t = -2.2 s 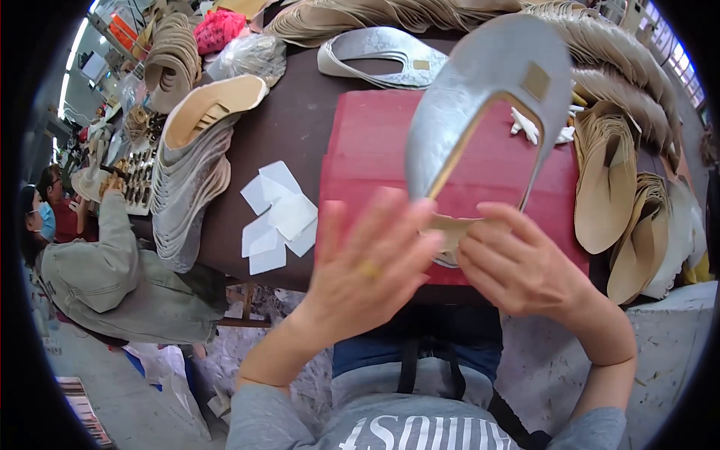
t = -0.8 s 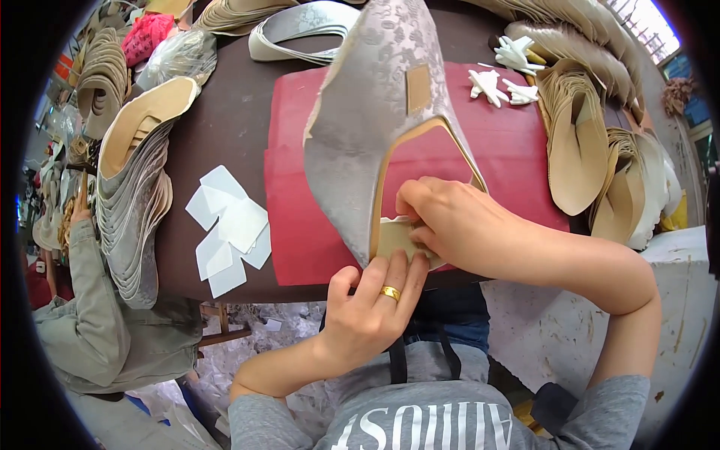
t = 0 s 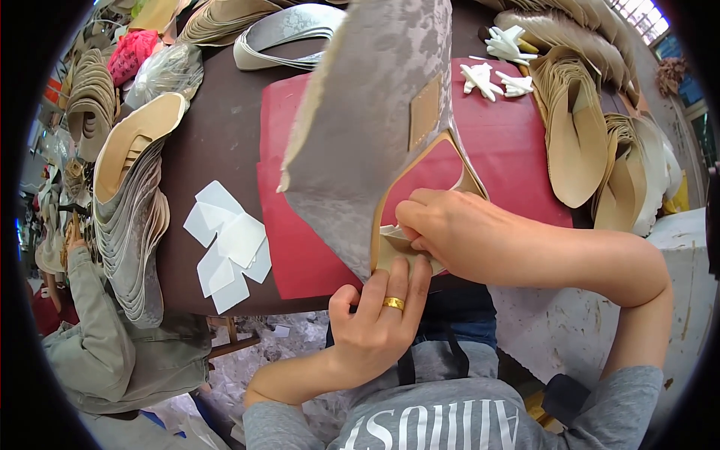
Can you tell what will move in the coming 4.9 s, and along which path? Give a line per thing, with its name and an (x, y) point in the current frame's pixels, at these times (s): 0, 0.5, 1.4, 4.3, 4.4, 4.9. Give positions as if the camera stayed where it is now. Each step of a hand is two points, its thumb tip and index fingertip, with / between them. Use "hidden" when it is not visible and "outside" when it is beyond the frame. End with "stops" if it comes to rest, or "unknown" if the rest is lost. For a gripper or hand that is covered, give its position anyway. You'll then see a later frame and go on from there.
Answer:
grey patterned shoe upper with tan lining: (366, 146) (353, 147) (406, 136) (439, 82) stops
stack of tan shoe linings: (620, 174) (620, 174) (620, 174) (620, 145) (614, 136) (595, 116)
left hand: (401, 280)/(415, 258) (398, 276)/(413, 254) (409, 259)/(429, 245) (633, 106)/(639, 84) (630, 100)/(633, 86) (614, 69)/(619, 60)
right hand: (433, 244)/(426, 236) (431, 221)/(422, 204) (441, 199)/(434, 187) (647, 139)/(661, 138) (646, 134)/(658, 125) (650, 141)/(648, 137)

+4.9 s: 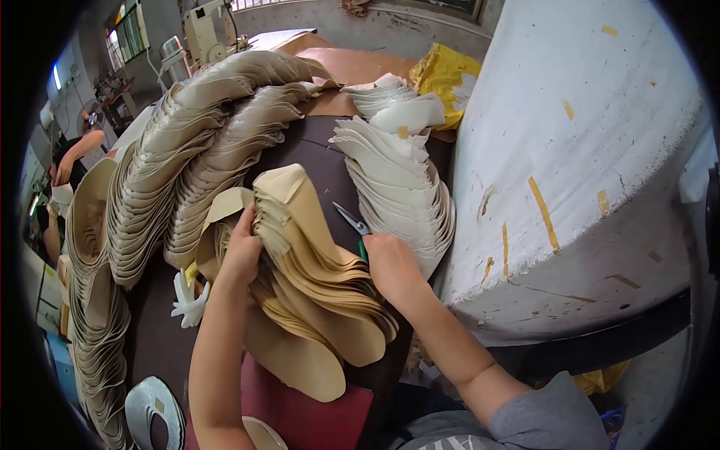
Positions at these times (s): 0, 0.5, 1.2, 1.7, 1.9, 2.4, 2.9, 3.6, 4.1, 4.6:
grey patterned shoe upper with tan lining: (261, 434) (261, 434) (261, 434) (261, 434) (261, 434) (261, 434) outside outside outside outside
scissors with green and orange handles: (360, 228) (355, 246) (393, 317) outside outside outside outside outside outside outside
stack of tan shoe linings: (321, 264) (308, 272) (345, 291) (359, 303) stops
left hand: (267, 240)/(263, 201) (253, 264)/(248, 220) (290, 237)/(262, 205) outside outside outside outside outside outside outside
right hand: (372, 255)/(367, 249) (368, 264)/(370, 260) (399, 387)/(411, 342) outside outside outside outside outside outside outside

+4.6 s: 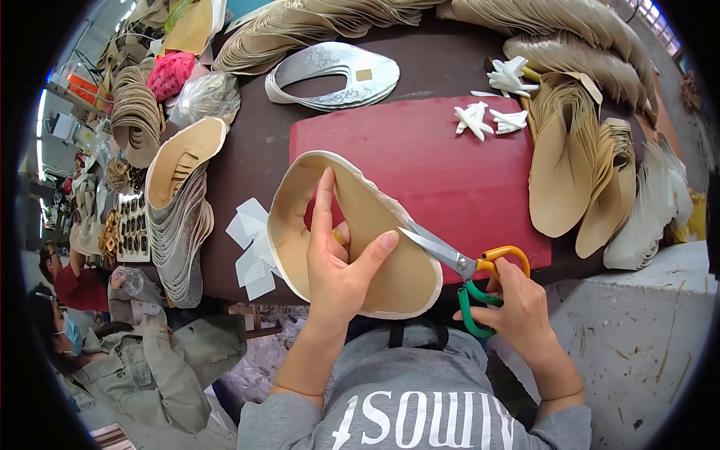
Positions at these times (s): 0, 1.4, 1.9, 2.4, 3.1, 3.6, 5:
grey patterned shoe upper with tan lining: (360, 225) (365, 202) stops
scissors with green and orange handles: (468, 268) (504, 293) (469, 343) (498, 329) (642, 251) (607, 254) (639, 219)
stack of tan shoe linings: (608, 186) (608, 186) (608, 186) (608, 186) (608, 186) (615, 165) (610, 164)
left hand: (393, 236)/(329, 174) (454, 271)/(461, 232) (366, 318)/(376, 310) (276, 354)/(266, 339) (593, 257)/(613, 227) (607, 216)/(617, 194) (616, 123)/(622, 100)
right hand: (461, 308)/(492, 264) (504, 330)/(533, 296) (483, 364)/(504, 335) (491, 359)/(518, 331) (625, 270)/(624, 258) (597, 274)/(595, 267) (628, 239)/(633, 231)

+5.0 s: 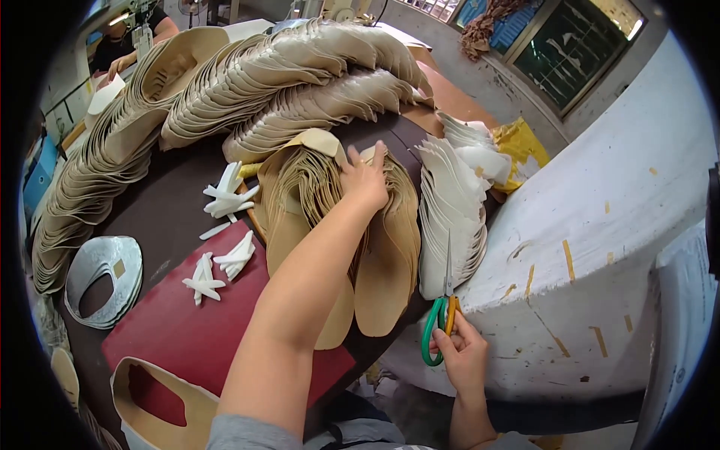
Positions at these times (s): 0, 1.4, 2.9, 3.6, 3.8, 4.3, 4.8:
grey patterned shoe upper with tan lining: (189, 407) (189, 407) (223, 422) (208, 433) hidden hidden hidden
stack of tan shoe linings: (388, 236) (389, 216) (396, 345) stops
silver shoe upper with white backing: (110, 272) (110, 272) (110, 272) (110, 272) (110, 272) (120, 296) (105, 310)
left hand: (373, 185)/(372, 148) (368, 177)/(367, 141) outside/(132, 447) unknown
right hand: (440, 333)/(446, 311) (379, 199)/(415, 154) outside/(211, 441) (191, 423)/(179, 406) (183, 404)/(177, 389) (116, 373)/(109, 365) unknown

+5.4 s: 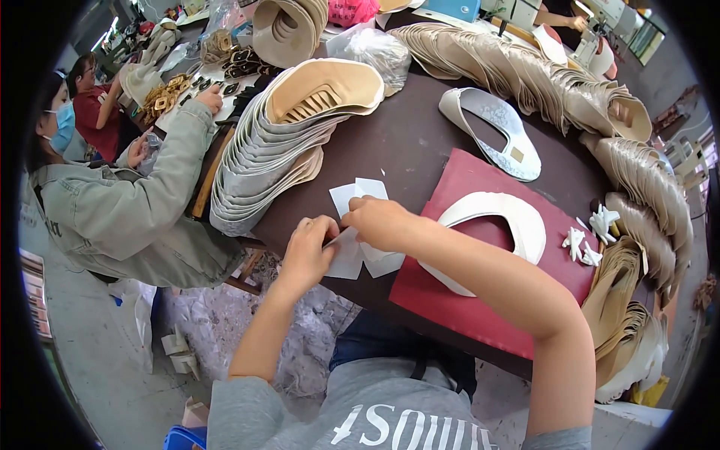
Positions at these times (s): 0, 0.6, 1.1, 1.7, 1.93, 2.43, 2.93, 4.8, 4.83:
silver shoe upper with white backing: (512, 219) (512, 219) (512, 219) (512, 219) (512, 219) (512, 219) (556, 211) (548, 209) (549, 209)
white V-shaped reinforcement sheet: (349, 247) (358, 254) (381, 281) (536, 265) (567, 285) (451, 308) (641, 294) (627, 262) (628, 259)
left hand: (330, 253)/(330, 235) (329, 249)/(345, 237) (340, 245)/(342, 244) (373, 176)/(374, 171) (314, 241)/(319, 229) (264, 301)/(268, 312) (590, 259)/(601, 209) (624, 276)/(613, 273) (623, 271)/(612, 268)
right hand: (365, 231)/(357, 223) (385, 253)/(386, 258) (423, 276)/(419, 276) (553, 278)/(549, 272) (578, 287)/(572, 280) (475, 309)/(471, 306) (633, 305)/(649, 282) (649, 244)/(650, 234) (651, 243)/(652, 233)

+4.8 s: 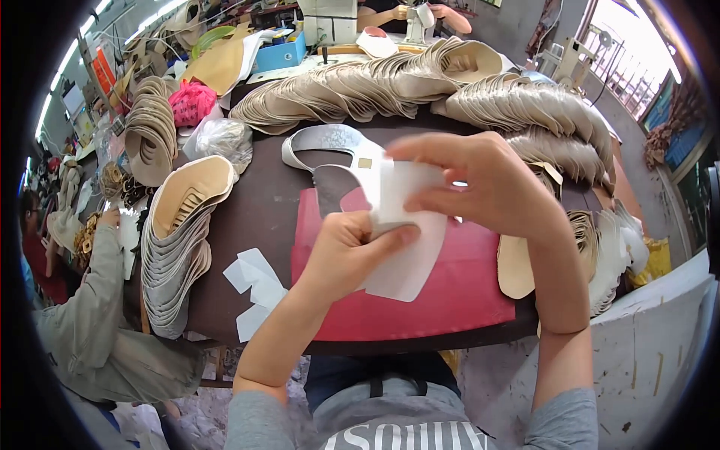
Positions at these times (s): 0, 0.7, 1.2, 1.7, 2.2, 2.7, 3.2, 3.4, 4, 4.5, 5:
silver shoe upper with white backing: (377, 214) (355, 223) (345, 247) (379, 260) (361, 298) (296, 247) (335, 297) (337, 282) (366, 244) (367, 238) (409, 244)
white V-shaped reinforcement sheet: (407, 231) (383, 239) (374, 254) (372, 271) (342, 320) hidden hidden hidden hidden hidden hidden
small white foam strip: hidden hidden hidden hidden hidden hidden hidden hidden hidden (466, 224) (436, 247)
left hand: (411, 245)/(406, 247) (377, 232)/(377, 225) (346, 218)/(348, 201) (344, 267)/(346, 253) (326, 296)/(330, 287) (342, 296)/(373, 285) (376, 264)/(387, 259) (365, 267)/(379, 262) (379, 351)/(381, 329) (362, 308)/(372, 287) (392, 240)/(405, 227)
right hand: (431, 195)/(422, 186) (412, 236)/(410, 229) (414, 248)/(414, 245) (415, 257)/(412, 264) (374, 293)/(373, 286) (401, 260)/(394, 259) (419, 268)/(410, 263) (425, 253)/(414, 248) (464, 223)/(466, 218) (470, 237)/(472, 235) (450, 244)/(452, 222)

